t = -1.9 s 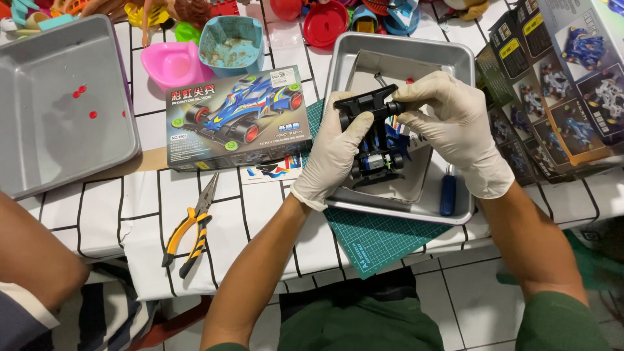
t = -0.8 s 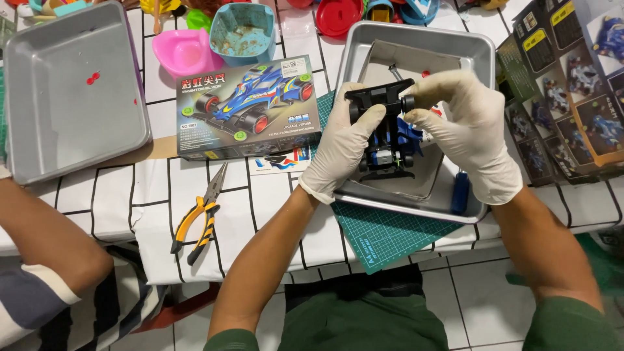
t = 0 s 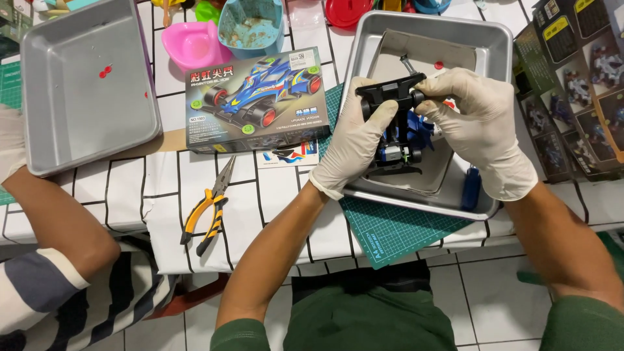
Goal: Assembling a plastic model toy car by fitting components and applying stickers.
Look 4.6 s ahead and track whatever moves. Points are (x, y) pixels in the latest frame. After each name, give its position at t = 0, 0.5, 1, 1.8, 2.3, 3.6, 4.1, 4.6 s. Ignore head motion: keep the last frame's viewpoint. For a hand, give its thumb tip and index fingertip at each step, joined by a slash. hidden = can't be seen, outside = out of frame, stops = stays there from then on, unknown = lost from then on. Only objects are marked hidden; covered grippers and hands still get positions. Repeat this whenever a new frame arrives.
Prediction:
black toy car chassis: (393, 125) (394, 113) (377, 104) (376, 105) (382, 104) (378, 110) (378, 101) (378, 89)
small dark plastic clip: (407, 64) (407, 64) (407, 64) hidden hidden hidden (371, 91) hidden
left hand: (393, 101)/(384, 94) (387, 90)/(383, 78) (366, 80)/(359, 70) (373, 85)/(364, 74) (375, 83)/(373, 74) (362, 80)/(365, 81) (370, 97)/(365, 65) (362, 92)/(351, 62)
right hand: (415, 103)/(424, 88) (428, 89)/(428, 70) (423, 110)/(431, 104) (421, 78)/(422, 63) (420, 82)/(421, 77) (383, 102)/(376, 106) (391, 95)/(381, 92) (397, 77)/(418, 48)

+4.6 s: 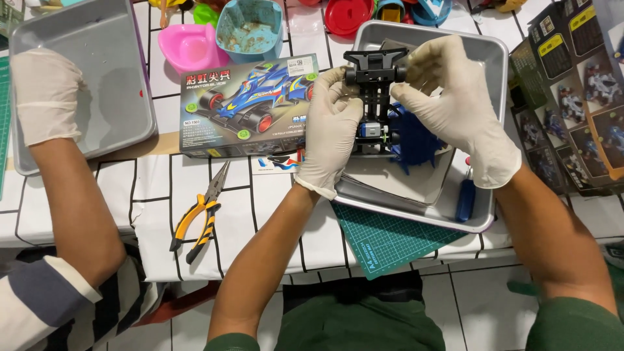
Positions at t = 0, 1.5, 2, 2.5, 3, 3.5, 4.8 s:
black toy car chassis: (374, 100) (349, 88) (343, 94) (329, 89) (316, 83) (309, 85) (326, 100)
blue car body shell: (414, 139) (411, 137) (409, 99) (385, 130) (401, 80) (314, 98) (328, 94)
left hand: (358, 102)/(349, 72) (349, 80)/(325, 61) (347, 81)/(324, 73) (327, 77)/(303, 72) (306, 71)/(301, 62) (297, 73)/(300, 42) (331, 65)/(318, 58)
right hand: (394, 90)/(415, 61) (408, 121)/(415, 104) (415, 91)/(414, 64) (381, 170)/(380, 102) (409, 112)/(406, 44) (351, 123)/(337, 44) (366, 128)/(350, 79)

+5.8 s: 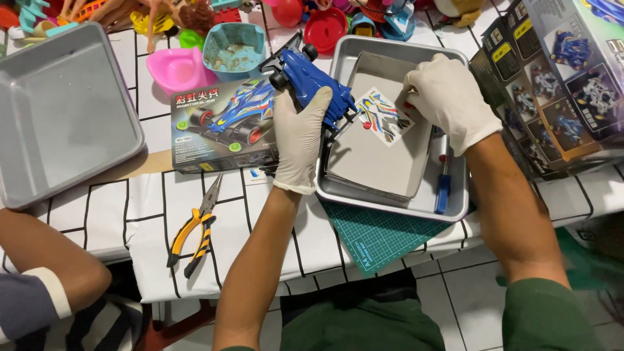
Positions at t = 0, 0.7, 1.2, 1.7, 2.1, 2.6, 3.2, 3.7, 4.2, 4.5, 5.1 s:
black toy car chassis: (307, 90) (307, 90) (318, 98) (318, 97) (319, 95) (322, 95) (315, 92) (306, 86) (309, 82) (313, 85) (315, 85)
small red roller: (367, 125) (367, 125) (367, 125) (367, 125) (367, 125) (367, 125) (367, 125) (367, 125) (368, 113) (370, 106) (372, 88)
left hand: (326, 87)/(318, 82) (325, 84)/(305, 73) (333, 88)/(313, 75) (341, 81)/(309, 75) (332, 87)/(305, 81) (334, 88)/(308, 81) (327, 89)/(323, 85) (317, 84)/(294, 67) (330, 75)/(289, 61) (333, 72)/(290, 59) (329, 86)/(313, 64)
right hand: (416, 96)/(412, 92) (381, 85)/(382, 82) (363, 104)/(370, 104) (360, 99)/(361, 104) (362, 97)/(364, 104) (364, 91)/(363, 100) (358, 100)/(361, 90) (374, 110)/(368, 99) (369, 129)/(364, 124) (383, 78)/(376, 75) (374, 87)/(376, 79)

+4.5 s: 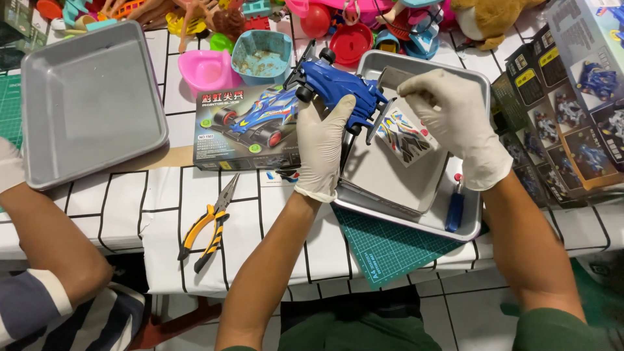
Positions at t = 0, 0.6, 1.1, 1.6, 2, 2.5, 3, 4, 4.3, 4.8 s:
black toy car chassis: (337, 95) (340, 94) (342, 95) (342, 95) (346, 95) (349, 104) (344, 103) (332, 101) (335, 100) (337, 113)
blue car body shell: (343, 90) (345, 90) (347, 90) (347, 90) (351, 91) (355, 99) (349, 98) (335, 95) (338, 95) (340, 109)
small red roller: (391, 120) (396, 102) (395, 104) (397, 103) (399, 102) (401, 100) (402, 99) (391, 87) (394, 87) (390, 94)
left hand: (359, 84)/(317, 68) (354, 97)/(339, 75) (355, 98)/(341, 76) (355, 99)/(341, 77) (369, 97)/(331, 77) (371, 106)/(369, 99) (363, 99)/(359, 110) (350, 92)/(335, 94) (350, 95)/(332, 94) (365, 113)/(367, 101)
right hand: (406, 93)/(399, 89) (398, 101)/(400, 94) (399, 101)/(399, 96) (397, 102)/(397, 96) (399, 104)/(397, 94) (407, 100)/(403, 94) (404, 99)/(398, 89) (388, 138)/(381, 129) (375, 139)/(373, 130) (409, 97)/(406, 96)

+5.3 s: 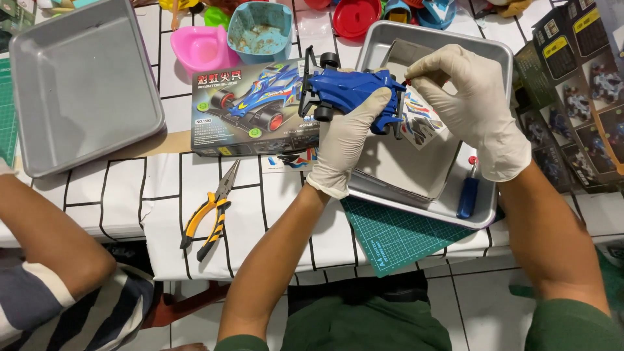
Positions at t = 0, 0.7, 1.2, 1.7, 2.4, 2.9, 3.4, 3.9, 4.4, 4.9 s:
small red roller: (405, 83) (406, 82) (407, 83) (408, 83) (407, 85) (409, 88) (410, 88) (410, 90) (407, 79) (399, 66)
small red roller: (438, 112) (438, 112) (438, 112) (438, 112) (438, 112) (438, 112) (438, 112) (438, 112) (438, 112) (416, 110)
left hand: (384, 101)/(387, 88) (384, 103)/(388, 88) (386, 96)/(389, 83) (386, 104)/(390, 91) (388, 102)/(393, 89) (388, 100)/(388, 84) (388, 99)/(386, 84) (388, 102)/(390, 89) (387, 95)/(387, 81) (378, 89)/(376, 71)
right hand: (413, 75)/(410, 74) (416, 75)/(409, 73) (414, 77)/(408, 76) (414, 79)/(410, 73) (415, 82)/(416, 78) (420, 85)/(416, 83) (423, 81)/(419, 63) (419, 87)/(414, 74) (443, 87)/(441, 83) (439, 100)/(442, 102)

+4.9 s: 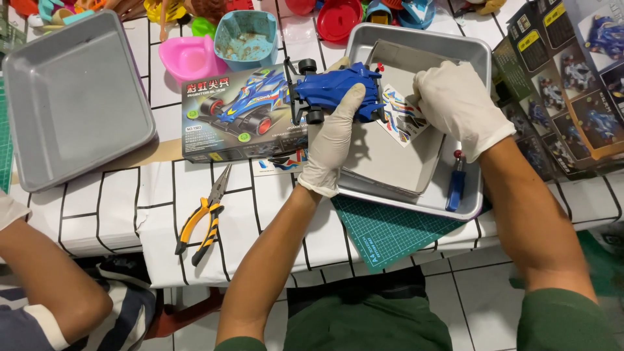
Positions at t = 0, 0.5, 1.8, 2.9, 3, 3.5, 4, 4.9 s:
small red roller: (379, 67) (363, 60) (361, 60) stops
small red roller: (401, 108) (377, 108) stops
left hand: (360, 90)/(358, 73) (349, 86)/(351, 69) (350, 86)/(345, 69) (350, 87)/(356, 68) (350, 86)/(357, 67) (349, 84)/(350, 67) (353, 86)/(362, 72) (353, 87)/(348, 68)
right hand: (424, 99)/(427, 100) (389, 113)/(384, 106) (428, 111)/(431, 113) (391, 112)/(386, 101) (388, 112)/(386, 101) (383, 114)/(384, 100) (389, 112)/(385, 97) (386, 111)/(381, 102)

